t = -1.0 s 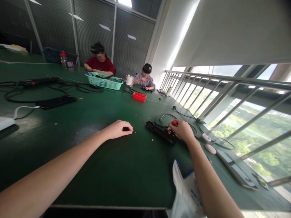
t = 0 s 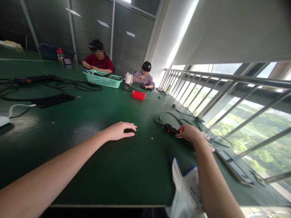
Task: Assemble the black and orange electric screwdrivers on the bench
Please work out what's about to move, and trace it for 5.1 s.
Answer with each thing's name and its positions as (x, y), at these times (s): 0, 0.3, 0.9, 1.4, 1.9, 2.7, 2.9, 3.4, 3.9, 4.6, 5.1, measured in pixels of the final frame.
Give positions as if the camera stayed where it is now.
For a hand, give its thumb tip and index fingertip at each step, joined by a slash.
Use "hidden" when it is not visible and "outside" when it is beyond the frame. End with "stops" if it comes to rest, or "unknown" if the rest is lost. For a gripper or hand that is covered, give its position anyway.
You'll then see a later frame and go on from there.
black corded electric screwdriver body: (183, 137) (182, 135) (145, 128) (145, 129) (142, 129) (144, 129) (145, 129) (146, 130) (143, 130) stops
black screwdriver housing cover: (178, 133) (176, 130) (141, 124) (140, 124) (140, 125) (140, 125) (141, 125) (141, 126) (140, 126) stops
orange-handled manual screwdriver: (181, 129) (178, 128) (150, 129) (139, 134) (148, 126) (132, 141) (126, 142) (131, 144) (148, 125) (145, 123) (147, 128)
left hand: (134, 135)/(137, 132) (138, 139)/(143, 138) (135, 124)/(138, 120) (133, 130)/(138, 121) (134, 130)/(137, 123) (133, 130)/(136, 123) (134, 130)/(136, 123) (135, 132)/(137, 124) (134, 133)/(137, 124) (132, 137)/(133, 135) (133, 123)/(132, 124)
right hand: (177, 135)/(180, 131) (174, 134)/(177, 130) (147, 129)/(143, 122) (137, 134)/(136, 134) (144, 125)/(142, 124) (127, 142)/(123, 137) (122, 142)/(117, 140) (130, 144)/(126, 143) (144, 124)/(143, 123) (140, 122)/(141, 124) (142, 127)/(141, 126)

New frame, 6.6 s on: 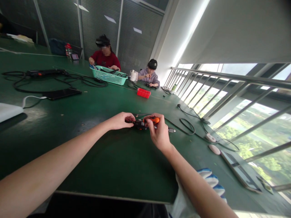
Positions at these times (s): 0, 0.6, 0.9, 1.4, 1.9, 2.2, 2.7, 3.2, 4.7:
orange-handled manual screwdriver: (154, 121) (150, 122) (150, 120) (150, 121) (164, 121) (161, 123) (158, 118) (162, 116) (150, 123)
right hand: (148, 121)/(151, 118) (145, 123)/(147, 120) (146, 123)/(147, 118) (147, 123)/(150, 116) (161, 119)/(164, 118) (157, 120)/(160, 121) (155, 121)/(158, 114) (158, 117)/(162, 113) (146, 124)/(147, 121)

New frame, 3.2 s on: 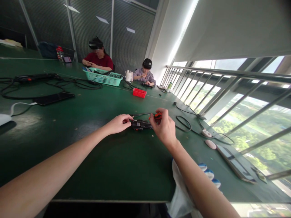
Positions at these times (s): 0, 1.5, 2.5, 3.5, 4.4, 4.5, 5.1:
orange-handled manual screwdriver: (156, 115) (144, 123) (159, 120) (156, 117) (154, 122) (154, 120) (158, 117)
right hand: (152, 117)/(156, 112) (140, 125)/(141, 121) (153, 120)/(157, 117) (152, 117)/(155, 114) (149, 121)/(151, 117) (148, 123)/(151, 115) (153, 118)/(157, 114)

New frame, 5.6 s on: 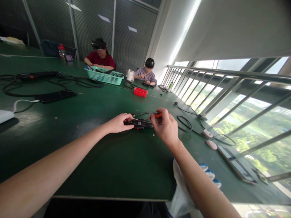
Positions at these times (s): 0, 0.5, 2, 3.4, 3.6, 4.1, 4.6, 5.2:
orange-handled manual screwdriver: (158, 116) (152, 118) (155, 122) (149, 121) (147, 121) (145, 121) (156, 120) (161, 115)
right hand: (153, 118)/(156, 112) (147, 120)/(151, 115) (152, 119)/(152, 119) (145, 121)/(146, 118) (143, 121)/(145, 118) (142, 122)/(142, 116) (153, 118)/(155, 118) (154, 116)/(160, 112)

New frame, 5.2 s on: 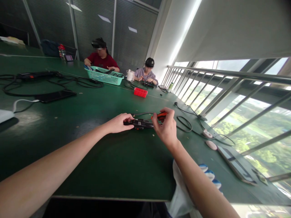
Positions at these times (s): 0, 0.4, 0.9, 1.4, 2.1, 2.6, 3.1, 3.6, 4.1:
orange-handled manual screwdriver: (161, 115) (156, 117) (159, 116) (155, 120) (157, 117) (147, 121) (152, 119) (157, 116) (158, 116)
right hand: (154, 116)/(159, 112) (151, 117)/(156, 112) (153, 117)/(158, 111) (151, 120)/(154, 117) (151, 119)/(155, 114) (141, 121)/(144, 116) (147, 120)/(149, 116) (153, 116)/(157, 114) (154, 116)/(156, 114)

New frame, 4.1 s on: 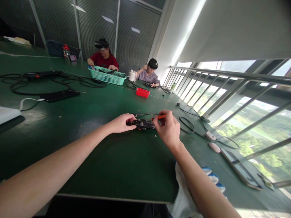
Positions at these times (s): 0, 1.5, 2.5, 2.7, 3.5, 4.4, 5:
black corded electric screwdriver body: (148, 126) (150, 126) (193, 137) (196, 140) (196, 140) (193, 138) (200, 140)
black screwdriver housing cover: (144, 123) (145, 123) (186, 128) (173, 130) (155, 125) (165, 131) (166, 132)
orange-handled manual screwdriver: (161, 117) (159, 122) (189, 124) (172, 122) (161, 125) (184, 124) (169, 127)
left hand: (136, 128)/(136, 123) (137, 129)/(139, 121) (143, 129)/(144, 125) (143, 130)/(144, 119) (135, 114)/(135, 119) (137, 125)/(137, 122) (139, 131)/(139, 120)
right hand: (157, 117)/(160, 115) (156, 124)/(154, 119) (180, 125)/(184, 126) (165, 125)/(168, 120) (153, 129)/(154, 123) (183, 125)/(184, 126) (163, 131)/(167, 129)

